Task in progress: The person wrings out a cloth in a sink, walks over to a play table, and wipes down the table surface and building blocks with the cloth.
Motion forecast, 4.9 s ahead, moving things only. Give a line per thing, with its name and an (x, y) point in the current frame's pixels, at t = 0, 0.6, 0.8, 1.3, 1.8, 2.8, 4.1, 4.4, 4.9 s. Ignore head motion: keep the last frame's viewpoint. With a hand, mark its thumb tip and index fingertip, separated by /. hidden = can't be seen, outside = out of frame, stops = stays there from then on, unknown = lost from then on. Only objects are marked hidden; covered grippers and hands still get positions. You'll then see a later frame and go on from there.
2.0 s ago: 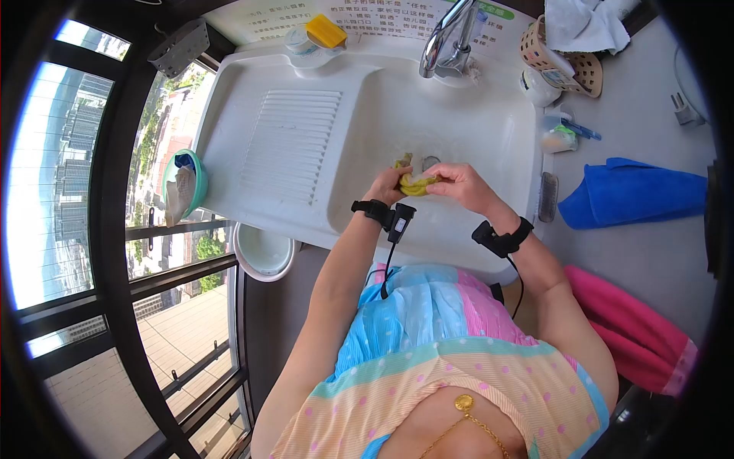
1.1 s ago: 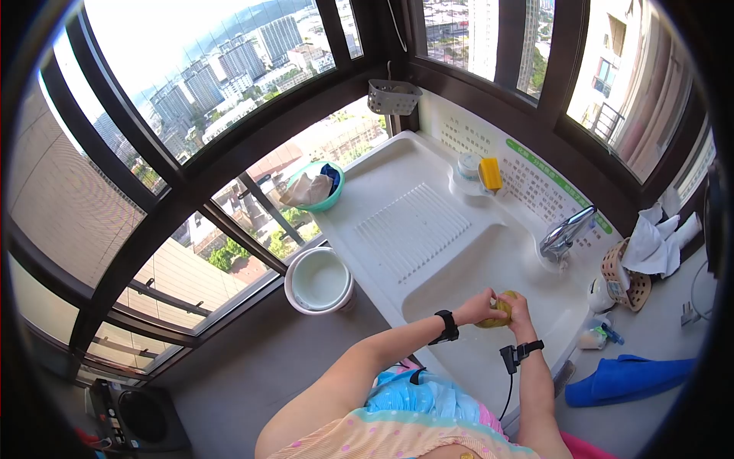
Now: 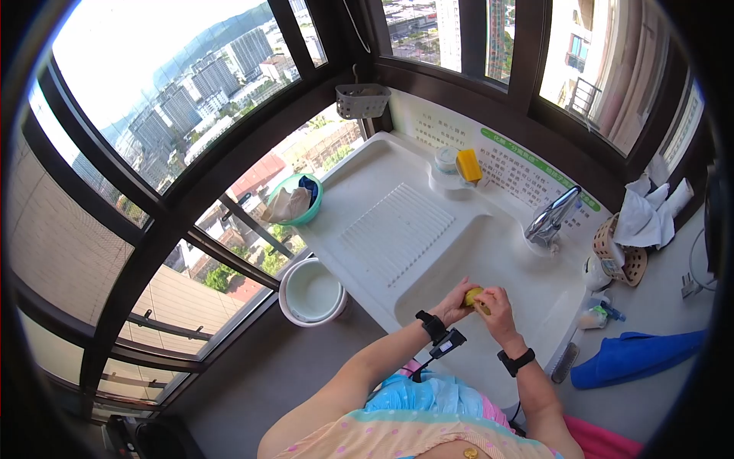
yellow and brown cloth: (475, 299) (494, 305) (491, 317) (488, 321) (495, 309) (521, 283) hidden hidden (482, 326)
left hand: (476, 281)/(481, 282) (503, 339)/(506, 336) (491, 347)/(493, 344) (474, 344)/(476, 344) (483, 326)/(488, 314) (524, 270)/(517, 267) (485, 355)/(486, 352) (480, 353)/(482, 351) (478, 354)/(486, 354)
right hand: (479, 305)/(482, 297) (485, 295)/(482, 294) (478, 309)/(478, 307) (482, 312)/(483, 311) (500, 314)/(504, 308) (537, 275)/(533, 275) (461, 322)/(460, 322) (454, 321)/(452, 321) (479, 307)/(482, 308)

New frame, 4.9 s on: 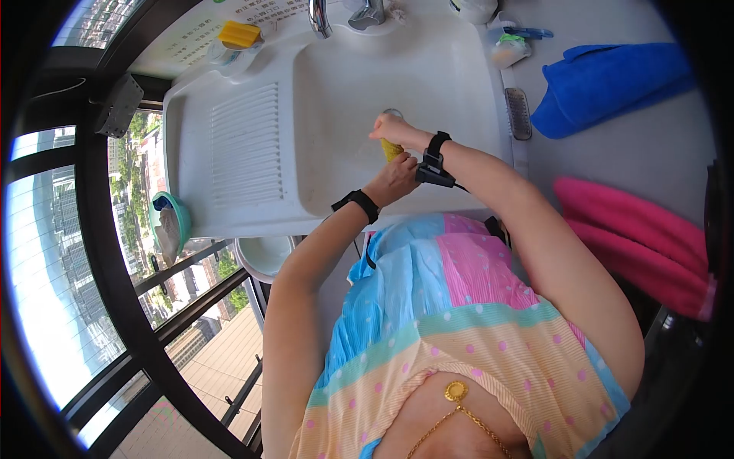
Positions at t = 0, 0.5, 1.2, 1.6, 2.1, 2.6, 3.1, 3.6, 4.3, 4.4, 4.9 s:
yellow and brown cloth: (391, 148) (335, 100) (373, 129) (382, 148) (292, 140) (360, 139) (392, 213) (550, 340) (617, 328) (629, 319) (670, 297)
left hand: (414, 177)/(422, 170) (337, 108)/(353, 94) (365, 131)/(359, 93) (338, 144)/(329, 125) (188, 166)/(195, 149) (277, 130)/(282, 126) (294, 197)/(308, 192) (566, 354)/(575, 342) (624, 311)/(624, 306) (633, 309)/(633, 304) (673, 279)/(669, 278)
right hand: (369, 134)/(375, 130) (426, 133)/(426, 125) (387, 139)/(375, 114) (429, 108)/(423, 109) (503, 64)/(508, 38) (412, 121)/(419, 117) (510, 195)/(502, 192) (541, 330)/(543, 311) (623, 323)/(634, 321) (638, 313)/(643, 308) (674, 284)/(675, 284)

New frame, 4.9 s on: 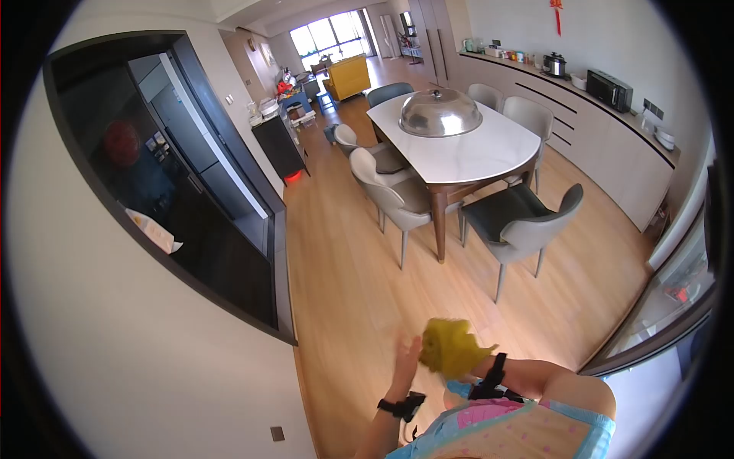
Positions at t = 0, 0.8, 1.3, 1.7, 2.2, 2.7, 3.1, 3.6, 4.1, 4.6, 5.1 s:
yellow and brown cloth: (452, 348) (285, 212) (312, 149) (291, 127) (315, 107) (323, 87) (332, 78) (345, 67) (327, 70) (327, 66) (312, 73)
left hand: (420, 340)/(423, 333) (272, 209)/(269, 213) (272, 160)/(270, 161) (256, 163)/(254, 165) (294, 114)/(294, 112) (301, 103)/(300, 104) (314, 90)/(313, 89) (326, 81)/(326, 81) (318, 81)/(316, 82) (319, 77)/(317, 77) (308, 83)/(306, 84)
right hand: (426, 364)/(425, 346) (276, 221)/(269, 213) (304, 157)/(302, 151) (289, 128)/(288, 129) (317, 106)/(317, 107) (322, 87)/(322, 88) (331, 79)/(331, 78) (342, 69)/(343, 69) (329, 69)/(328, 68) (326, 67)/(325, 67) (313, 73)/(311, 73)

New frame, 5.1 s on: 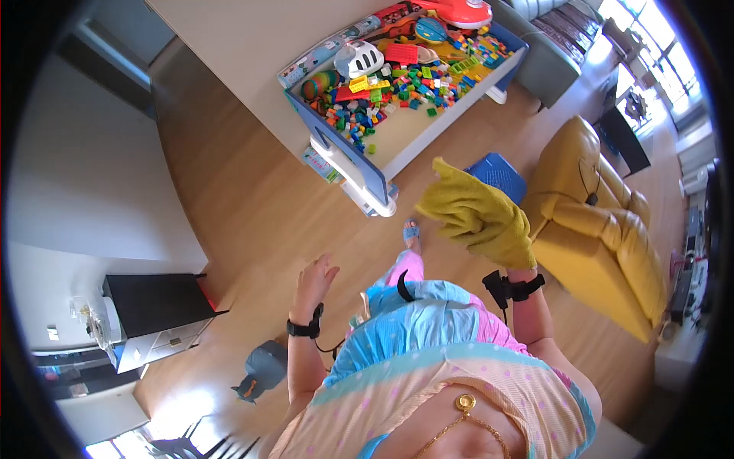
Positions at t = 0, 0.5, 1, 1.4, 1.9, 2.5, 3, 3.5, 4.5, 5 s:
yellow and brown cloth: (479, 215) (479, 93) (448, 52) (452, 61) (463, 85) (468, 84) (467, 87) (469, 84) (440, 84) (396, 146)
left hand: (336, 269)/(329, 255) (356, 157)/(350, 150) (398, 126)/(392, 126) (399, 127)/(397, 133) (397, 131)/(397, 133) (393, 129)/(392, 135) (394, 130)/(393, 134) (392, 128)/(391, 133) (369, 142)/(363, 138) (370, 143)/(365, 137)
right hand: (481, 231)/(483, 206) (483, 104)/(480, 85) (454, 54)/(444, 43) (454, 65)/(443, 57) (468, 95)/(457, 89) (472, 92)/(462, 82) (471, 95)/(461, 87) (470, 92)/(461, 84) (465, 88)/(453, 86) (417, 141)/(406, 146)

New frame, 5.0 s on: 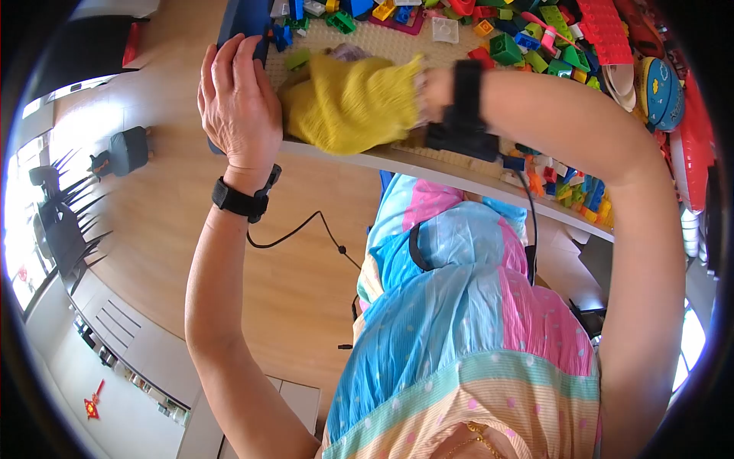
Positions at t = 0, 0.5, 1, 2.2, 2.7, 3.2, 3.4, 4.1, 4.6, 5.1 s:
yellow and brown cloth: (350, 101) (486, 144) (485, 150) (548, 135) (540, 92) (316, 87) (337, 88) outside (324, 41) (448, 97)
pile of colorful building blocks: (510, 40) (535, 79) (535, 79) (528, 56) (448, 10) (448, 10) (448, 10) outside outside (378, 9)
left hand: (254, 62)/(255, 39) (255, 62)/(255, 38) (251, 65)/(253, 38) (244, 64)/(243, 35) (200, 68)/(207, 78) (213, 42)/(223, 57) (207, 44)/(223, 59) (207, 48)/(224, 67) stops
right hand: (395, 142)/(369, 123) (467, 168)/(441, 147) (452, 173)/(423, 153) (545, 180)/(525, 152) (574, 169)/(558, 135) (341, 51)/(313, 63) (347, 78)/(324, 81) outside (319, 62)/(298, 50) (406, 98)/(362, 76)

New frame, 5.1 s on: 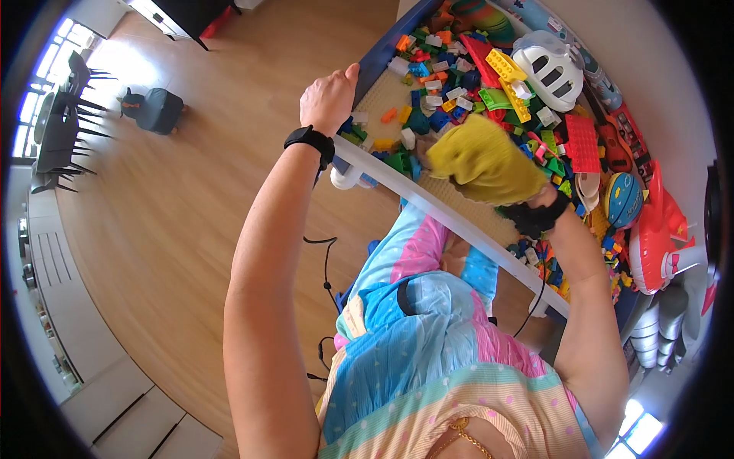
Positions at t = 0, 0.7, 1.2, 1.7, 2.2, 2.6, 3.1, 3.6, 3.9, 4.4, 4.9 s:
yellow and brown cloth: (484, 161) (451, 150) (534, 147) (456, 147) (488, 140) (516, 134) (553, 127) (485, 79) (459, 73) (482, 167) (548, 163)
pile of colorful building blocks: (459, 103) (479, 113) (471, 113) (494, 123) (490, 122) (486, 121) (481, 120) (515, 170) (515, 170) (530, 164) (535, 224)
right hand: (461, 155)/(442, 134) (466, 155)/(454, 138) (514, 137)/(500, 116) (474, 147)/(465, 132) unknown

